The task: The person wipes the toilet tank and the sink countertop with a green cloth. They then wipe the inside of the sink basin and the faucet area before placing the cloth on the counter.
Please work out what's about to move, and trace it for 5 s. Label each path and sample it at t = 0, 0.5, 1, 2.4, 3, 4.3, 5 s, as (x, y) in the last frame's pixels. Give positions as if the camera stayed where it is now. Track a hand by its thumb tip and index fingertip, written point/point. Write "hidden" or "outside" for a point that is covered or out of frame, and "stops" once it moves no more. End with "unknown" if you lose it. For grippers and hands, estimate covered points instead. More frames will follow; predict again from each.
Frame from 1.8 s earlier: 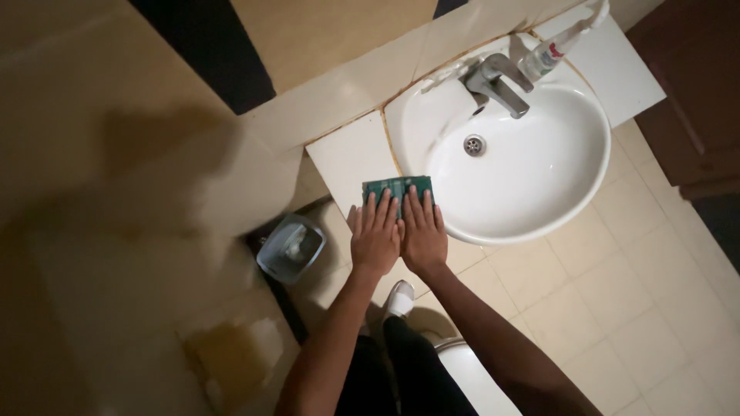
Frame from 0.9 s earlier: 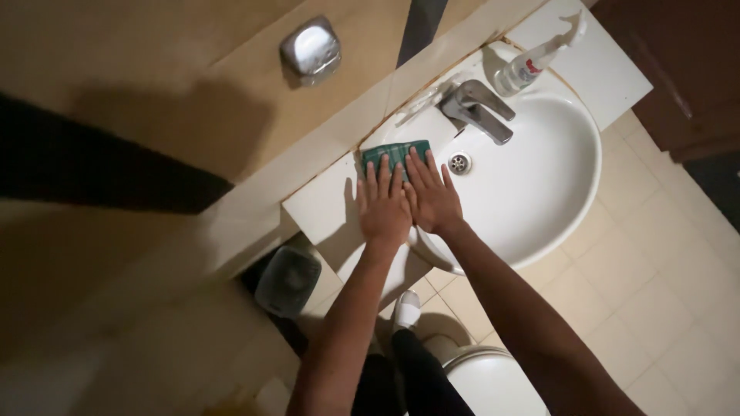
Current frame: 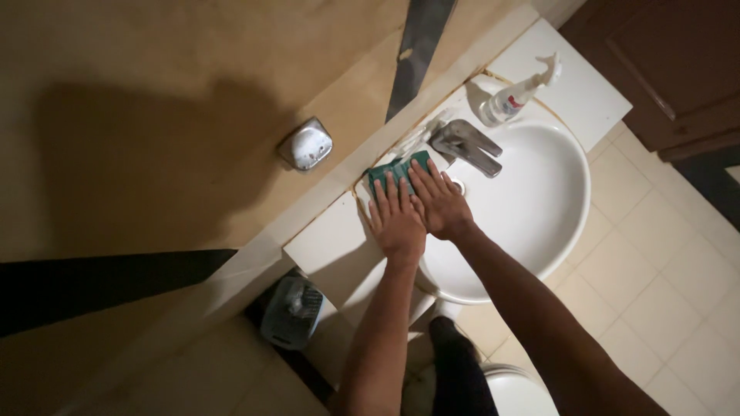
green plaid cloth: (404, 178) (402, 182) (415, 195) (515, 311) (552, 288) (584, 260) (590, 213)
left hand: (415, 200)/(401, 178) (412, 201)/(400, 180) (428, 219)/(413, 196) (533, 317)/(516, 307) (558, 295)/(537, 284) (596, 276)/(572, 253) (606, 228)/(577, 214)
right hand: (414, 200)/(412, 172) (413, 201)/(412, 171) (427, 214)/(423, 185) (539, 316)/(529, 296) (568, 292)/(555, 277) (596, 263)/(588, 260) (599, 222)/(586, 217)

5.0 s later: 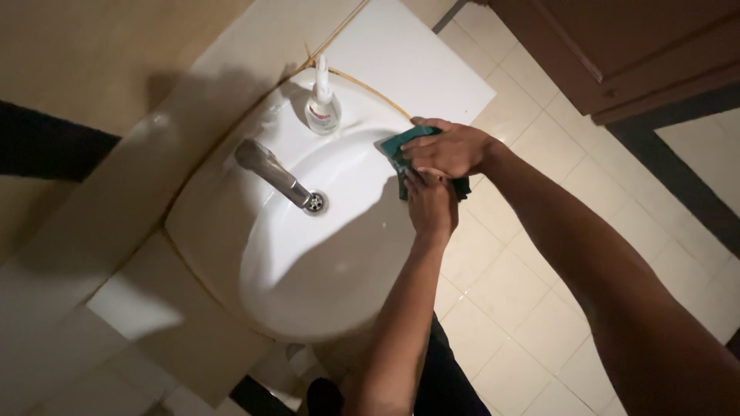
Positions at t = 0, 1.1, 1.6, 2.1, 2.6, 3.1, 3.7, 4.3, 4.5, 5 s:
green plaid cloth: (424, 164) (374, 295) (312, 290) (297, 243) (300, 211) (295, 207) (301, 273) (323, 311) (333, 326) (367, 333)
left hand: (445, 178)/(420, 166) (386, 311)/(368, 282) (312, 291)/(296, 271) (290, 274)/(292, 232) (276, 222)/(288, 201) (277, 219)/(284, 203) (313, 284)/(288, 261) (330, 314)/(311, 299) (338, 330)/(320, 312) (361, 341)/(349, 321)
right hand: (423, 174)/(418, 170) (375, 301)/(369, 282) (311, 298)/(308, 270) (279, 284)/(276, 237) (290, 257)/(291, 210) (295, 248)/(289, 207) (304, 303)/(294, 272) (325, 326)/(321, 304) (333, 344)/(330, 319) (367, 360)/(360, 329)

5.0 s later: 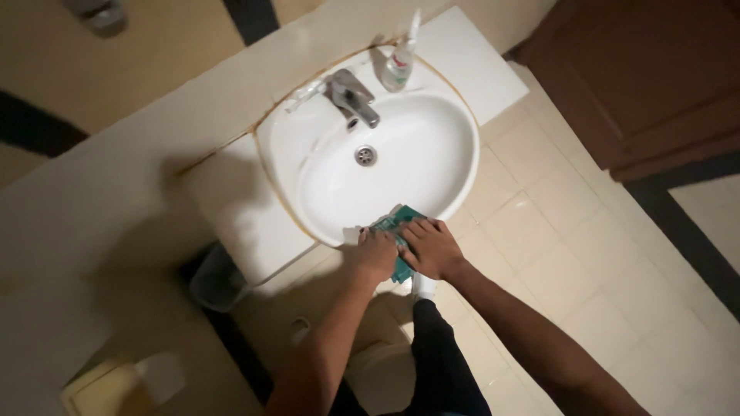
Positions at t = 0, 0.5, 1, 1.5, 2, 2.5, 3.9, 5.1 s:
green plaid cloth: (401, 239) (434, 207) (474, 151) (462, 117) (430, 128) (432, 126) (436, 205) (367, 251)
left hand: (393, 249)/(384, 237) (438, 223)/(427, 212) (477, 173)/(458, 156) (478, 153)/(455, 125) (434, 146)/(414, 130) (436, 153)/(418, 129) (439, 223)/(425, 203) (349, 257)/(351, 243)
right hand: (401, 250)/(398, 231) (439, 208)/(434, 196) (466, 153)/(463, 146) (462, 126)/(453, 103) (428, 139)/(418, 120) (431, 138)/(424, 117) (440, 217)/(438, 197) (356, 267)/(364, 235)

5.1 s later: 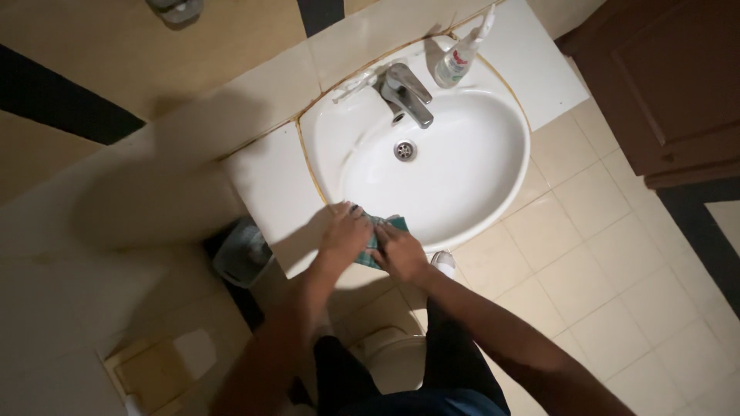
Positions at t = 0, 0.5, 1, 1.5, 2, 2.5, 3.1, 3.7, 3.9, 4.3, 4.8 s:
green plaid cloth: (379, 239) (392, 243) (424, 220) (452, 166) (468, 125) (470, 126) (474, 133) (446, 195) (434, 209) (421, 229) (370, 215)
left hand: (361, 244)/(364, 230) (378, 256)/(375, 251) (428, 237)/(416, 214) (456, 199)/(441, 171) (476, 150)/(460, 132) (475, 144)/(462, 130) (478, 151)/(464, 139) (453, 211)/(433, 192) (441, 223)/(421, 206) (423, 245)/(401, 223) (364, 214)/(355, 207)
right hand: (369, 254)/(378, 224) (384, 243)/(390, 230) (429, 231)/(424, 218) (456, 189)/(448, 166) (474, 146)/(468, 122) (477, 144)/(469, 120) (480, 150)/(473, 126) (459, 216)/(445, 202) (446, 216)/(432, 210) (413, 228)/(408, 212) (364, 214)/(361, 197)

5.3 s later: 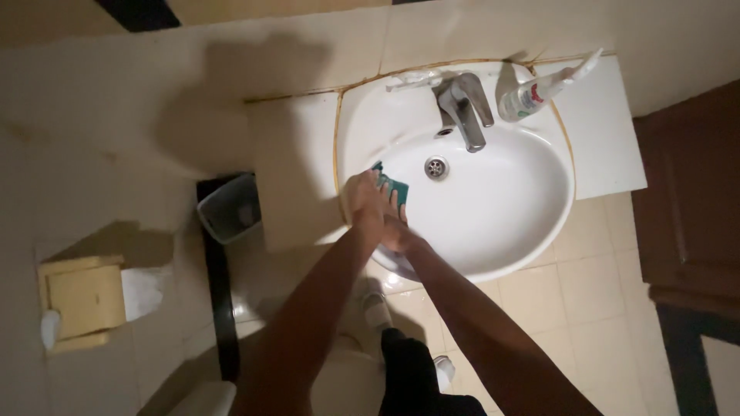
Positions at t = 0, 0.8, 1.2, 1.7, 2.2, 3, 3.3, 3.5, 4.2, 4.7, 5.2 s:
green plaid cloth: (388, 194) (396, 175) (388, 217) (442, 268) (489, 222) (501, 162) (500, 183) (493, 210) (490, 277) (508, 287) (575, 348)
left hand: (368, 177)/(379, 172) (372, 165)/(382, 160) (395, 215)/(394, 211) (434, 276)/(423, 275) (484, 249)/(478, 235) (498, 186)/(488, 162) (492, 213)/(484, 189) (488, 234)/(476, 212) (474, 299)/(466, 277) (478, 305)/(484, 297) (535, 363)/(545, 358)
right hand: (355, 223)/(370, 187) (375, 210)/(387, 170) (385, 247)/(380, 218) (441, 272)/(438, 254) (490, 243)/(489, 218) (500, 184)/(503, 157) (495, 212)/(499, 182) (491, 234)/(490, 208) (494, 306)/(489, 273) (516, 313)/(510, 299) (572, 371)/(576, 359)

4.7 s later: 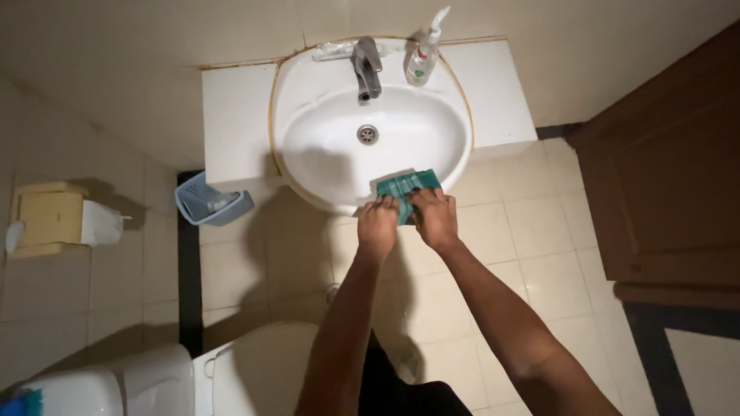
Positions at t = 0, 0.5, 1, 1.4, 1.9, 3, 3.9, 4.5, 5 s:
green plaid cloth: (408, 195) (438, 213) (524, 231) (531, 209) (452, 139) (316, 109) (322, 104) (330, 97) (367, 75)
left hand: (388, 214)/(392, 207) (411, 229)/(418, 223) (485, 249)/(502, 234) (493, 223)/(505, 210) (420, 160)/(429, 144) (302, 132)/(302, 106) (314, 131)/(308, 106) (323, 135)/(318, 107) (349, 168)/(334, 128)
right hand: (415, 215)/(408, 202) (439, 233)/(438, 219) (533, 261)/(548, 235) (546, 234)/(557, 212) (469, 166)/(473, 141) (342, 128)/(335, 93) (320, 127)/(338, 98) (330, 121)/(344, 90) (367, 152)/(373, 108)

